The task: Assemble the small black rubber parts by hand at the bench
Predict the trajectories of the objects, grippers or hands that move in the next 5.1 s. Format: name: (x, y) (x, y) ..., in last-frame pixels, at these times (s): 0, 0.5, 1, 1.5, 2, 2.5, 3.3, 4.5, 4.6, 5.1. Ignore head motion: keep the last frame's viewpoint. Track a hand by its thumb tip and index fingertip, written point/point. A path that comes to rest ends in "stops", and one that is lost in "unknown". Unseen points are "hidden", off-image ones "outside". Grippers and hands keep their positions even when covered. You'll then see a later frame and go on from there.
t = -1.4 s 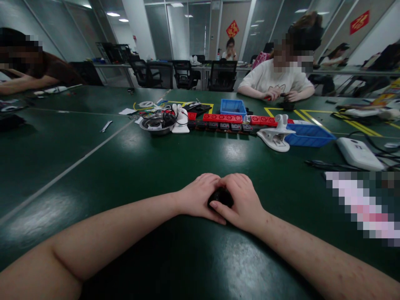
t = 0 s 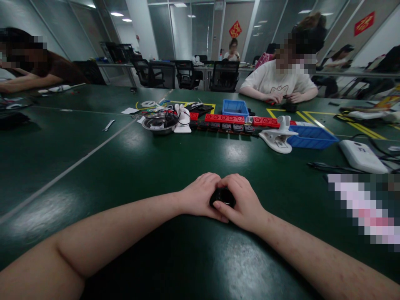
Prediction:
small black round rubber part: (223, 199) (221, 200) (221, 201) (222, 197) (222, 200) (223, 198) (218, 192) (219, 190) (221, 189) (222, 188)
left hand: (225, 219)/(223, 191) (219, 210)/(222, 195) (219, 213)/(227, 193) (223, 212)/(222, 193) (219, 210)/(223, 192) (223, 212)/(225, 188) (220, 202)/(225, 189) (222, 202)/(221, 184) (224, 204)/(221, 182) (223, 202)/(219, 184)
right hand: (214, 201)/(218, 192) (217, 203)/(214, 199) (222, 207)/(209, 195) (214, 197)/(219, 190) (224, 203)/(214, 199) (218, 200)/(216, 189) (226, 199)/(214, 200) (224, 189)/(213, 180) (222, 189)/(217, 176) (218, 187)/(222, 181)

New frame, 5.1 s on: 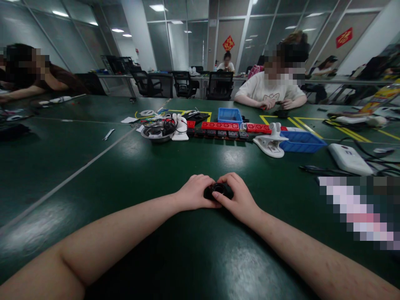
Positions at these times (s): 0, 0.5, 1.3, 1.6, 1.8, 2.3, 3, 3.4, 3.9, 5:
right hand: (214, 192)/(218, 186) (221, 192)/(214, 183) (215, 192)/(217, 186) (219, 190)/(212, 183) (221, 190)/(211, 184) (214, 192)/(218, 185) (221, 191)/(210, 185) (217, 191)/(214, 178) (216, 192)/(217, 185) (216, 190)/(217, 177)

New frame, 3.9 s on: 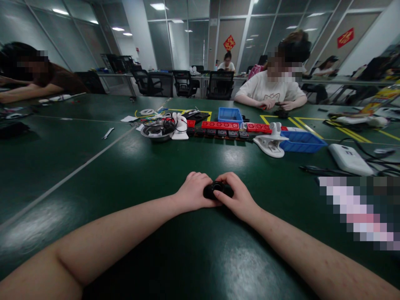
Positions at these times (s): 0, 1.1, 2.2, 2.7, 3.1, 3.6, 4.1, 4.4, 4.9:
small black round rubber part: (218, 191) (219, 192) (216, 194) (219, 193) (219, 195) (218, 198) stops
left hand: (220, 204)/(211, 190) (223, 211)/(216, 186) (217, 206)/(220, 192) (222, 210)/(215, 188) (218, 206)/(216, 191) (217, 209)/(219, 196) (224, 210)/(216, 192) (220, 208)/(217, 194) (219, 212)/(216, 202)
right hand: (216, 191)/(216, 185) (216, 189)/(217, 177) (221, 192)/(208, 189) (212, 196)/(215, 186) (216, 195)/(214, 190) (224, 201)/(213, 204) (216, 193)/(218, 190) (218, 194)/(216, 193) (225, 204)/(218, 209)

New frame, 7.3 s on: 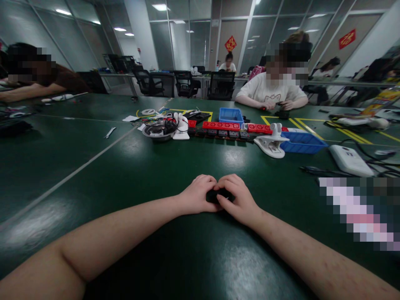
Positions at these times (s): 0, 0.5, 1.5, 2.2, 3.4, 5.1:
right hand: (219, 195)/(216, 192) (218, 194)/(216, 178) (221, 197)/(215, 194) (213, 194)/(219, 186) unknown

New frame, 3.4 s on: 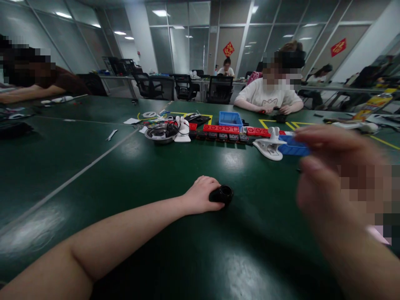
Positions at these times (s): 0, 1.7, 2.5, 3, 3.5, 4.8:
small black round rubber part: (221, 196) (221, 195) (218, 170) (222, 171) (223, 173) (223, 175)
left hand: (222, 206)/(222, 192) (224, 209)/(222, 188) (219, 181)/(220, 171) (227, 185)/(218, 165) (225, 186)/(224, 171) (225, 185)/(227, 173)

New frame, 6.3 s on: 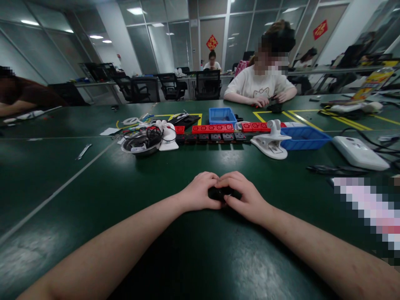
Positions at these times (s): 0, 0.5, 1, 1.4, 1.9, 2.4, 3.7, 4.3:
left hand: (222, 204)/(224, 191) (229, 214)/(227, 185) (227, 205)/(219, 191) (221, 206)/(225, 192) (229, 215)/(229, 185) (227, 209)/(224, 191) (227, 210)/(222, 192) (226, 213)/(223, 198)
right hand: (226, 194)/(216, 190) (224, 192)/(219, 177) (217, 194)/(222, 188) (225, 197)/(213, 193) (224, 194)/(217, 184) (219, 196)/(220, 190) (217, 196)/(221, 190) (229, 201)/(217, 206)

